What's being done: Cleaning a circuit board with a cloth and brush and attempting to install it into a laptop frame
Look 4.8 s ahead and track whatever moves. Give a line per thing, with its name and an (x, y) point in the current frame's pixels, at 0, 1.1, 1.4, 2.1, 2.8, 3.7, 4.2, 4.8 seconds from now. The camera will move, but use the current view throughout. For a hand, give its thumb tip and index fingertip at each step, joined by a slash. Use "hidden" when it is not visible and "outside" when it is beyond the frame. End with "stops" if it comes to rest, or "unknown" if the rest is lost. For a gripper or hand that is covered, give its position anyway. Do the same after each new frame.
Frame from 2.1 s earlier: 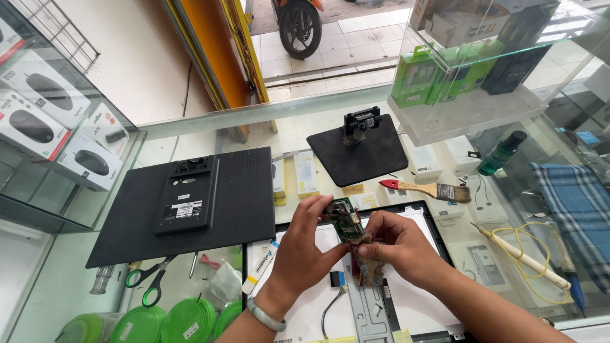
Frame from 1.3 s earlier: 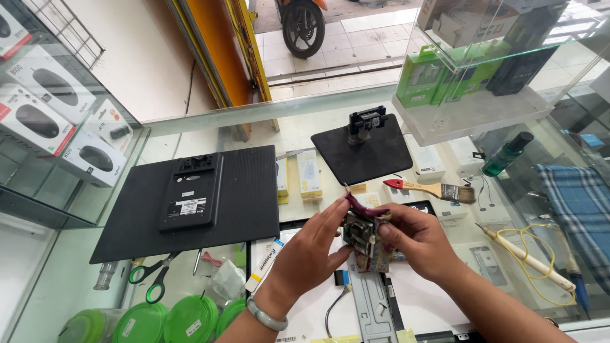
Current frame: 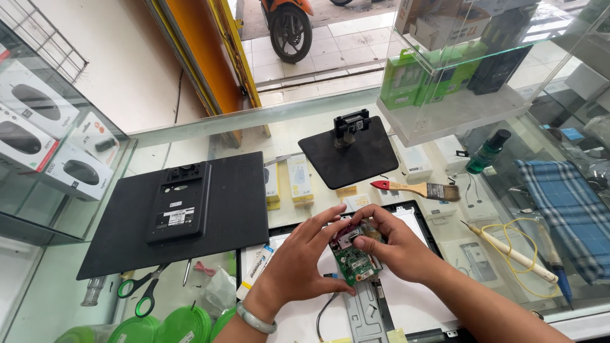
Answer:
small green circuit board: (355, 255) (356, 238) (355, 238) (355, 240) (352, 242) (351, 247) (352, 235) (343, 238)
maroon patterned cloth: (370, 240) (372, 262) (370, 263) (371, 265) (372, 268) (372, 270) (373, 261) (360, 249)
left hand: (357, 293)/(348, 221) (334, 243)/(334, 231) (332, 241)/(336, 227) (331, 241)/(335, 231) (333, 246)/(341, 217) (336, 254)/(345, 220) (325, 234)/(312, 235) (354, 264)/(335, 207)
right hand: (356, 239)/(353, 225) (362, 230)/(350, 215) (359, 232)/(347, 216) (358, 233)/(343, 219) (357, 236)/(342, 225) (355, 242)/(338, 231) (359, 230)/(346, 219) (349, 239)/(345, 227)

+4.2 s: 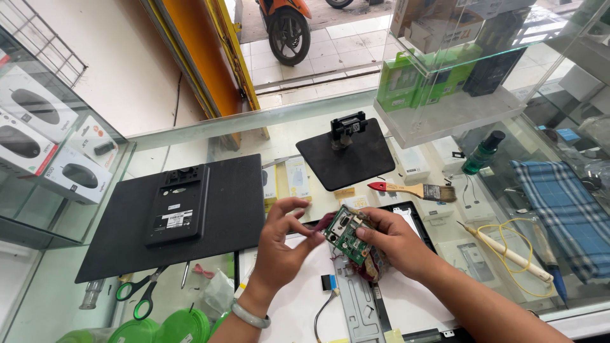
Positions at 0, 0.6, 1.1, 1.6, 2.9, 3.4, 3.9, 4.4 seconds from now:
small green circuit board: (350, 235) (341, 239) (329, 233) (321, 225) (344, 227) (332, 237) (321, 222) (332, 235)
maroon patterned cloth: (370, 261) (358, 249) (350, 241) (363, 231) (343, 253) (358, 239) (373, 234) (345, 228)
left hand: (323, 235)/(310, 236) (351, 265)/(332, 207) (347, 256)/(321, 207) (345, 255)/(314, 201) (330, 259)/(336, 211) (353, 259)/(326, 205) (291, 219)/(324, 197) (321, 229)/(339, 208)
right hand: (356, 231)/(344, 219) (346, 240)/(343, 228) (360, 234)/(341, 225) (376, 228)/(378, 217) (350, 242)/(345, 207) (366, 212)/(356, 202) (378, 203)/(377, 203) (352, 243)/(344, 235)

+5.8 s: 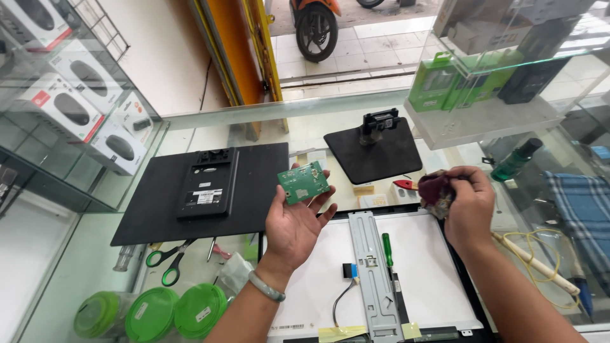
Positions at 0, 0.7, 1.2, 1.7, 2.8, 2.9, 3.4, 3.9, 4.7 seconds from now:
small green circuit board: (303, 183) (329, 193) (348, 210) (366, 232) (372, 225) (372, 226) (370, 227) (374, 227) (374, 211)
maroon patterned cloth: (436, 193) (425, 199) (408, 217) (452, 215) stops
left hand: (280, 184)/(299, 165) (345, 218)/(305, 167) (360, 235)/(330, 176) (374, 260)/(359, 195) (370, 252)/(354, 195) (373, 255)/(355, 193) (372, 253)/(349, 194) (373, 254)/(354, 196) (362, 235)/(354, 196)
right hand: (451, 180)/(452, 175) (432, 187)/(425, 180) (407, 206)/(393, 204) (388, 216)/(378, 201) (374, 255)/(377, 197) (376, 254)/(376, 198) (375, 256)/(375, 197) (376, 254)/(382, 199) (376, 240)/(387, 186)

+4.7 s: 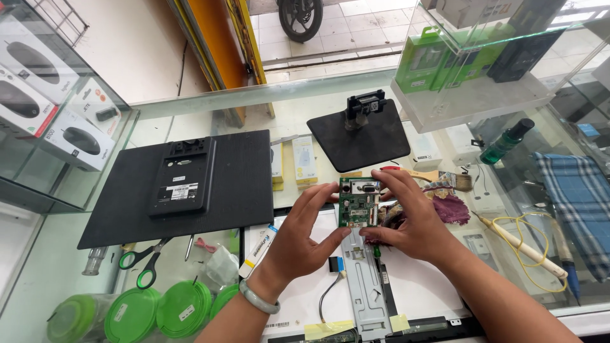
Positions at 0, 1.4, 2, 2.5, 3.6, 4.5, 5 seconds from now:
small green circuit board: (359, 202) (346, 203) (340, 195) (334, 191) (334, 190) (331, 190) (330, 186)
wooden paintbrush with red tip: (427, 176) (417, 173) (453, 168) (400, 203) (390, 213) (384, 209) (428, 172)
left hand: (347, 228)/(337, 187) (350, 234)/(332, 178) (342, 224)/(325, 175) (335, 216)/(322, 175) (336, 216)/(320, 173) (332, 215)/(315, 170) (336, 214)/(313, 169)
right hand: (363, 232)/(373, 174) (418, 176)/(417, 159) (450, 167)/(461, 165) (406, 206)/(401, 199) (397, 224)/(392, 217) (391, 220)/(382, 213) (427, 179)/(431, 171)

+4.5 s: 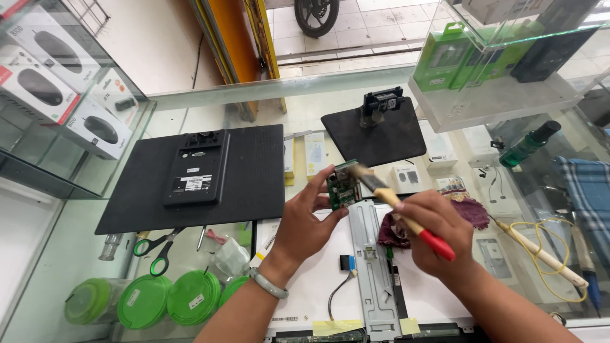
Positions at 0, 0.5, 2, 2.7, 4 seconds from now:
small green circuit board: (344, 186) (343, 182) (384, 207) (366, 199) (380, 214)
wooden paintbrush with red tip: (398, 208) (446, 171) (430, 166) stops
left hand: (344, 212)/(329, 165) (348, 210)/(327, 164) (357, 216)/(362, 200) (352, 216)/(352, 211) (356, 276)/(358, 211)
right hand: (404, 219)/(396, 211) (444, 179)/(448, 170) (393, 204)/(390, 202) (388, 207)/(395, 215) (385, 210)/(376, 188)

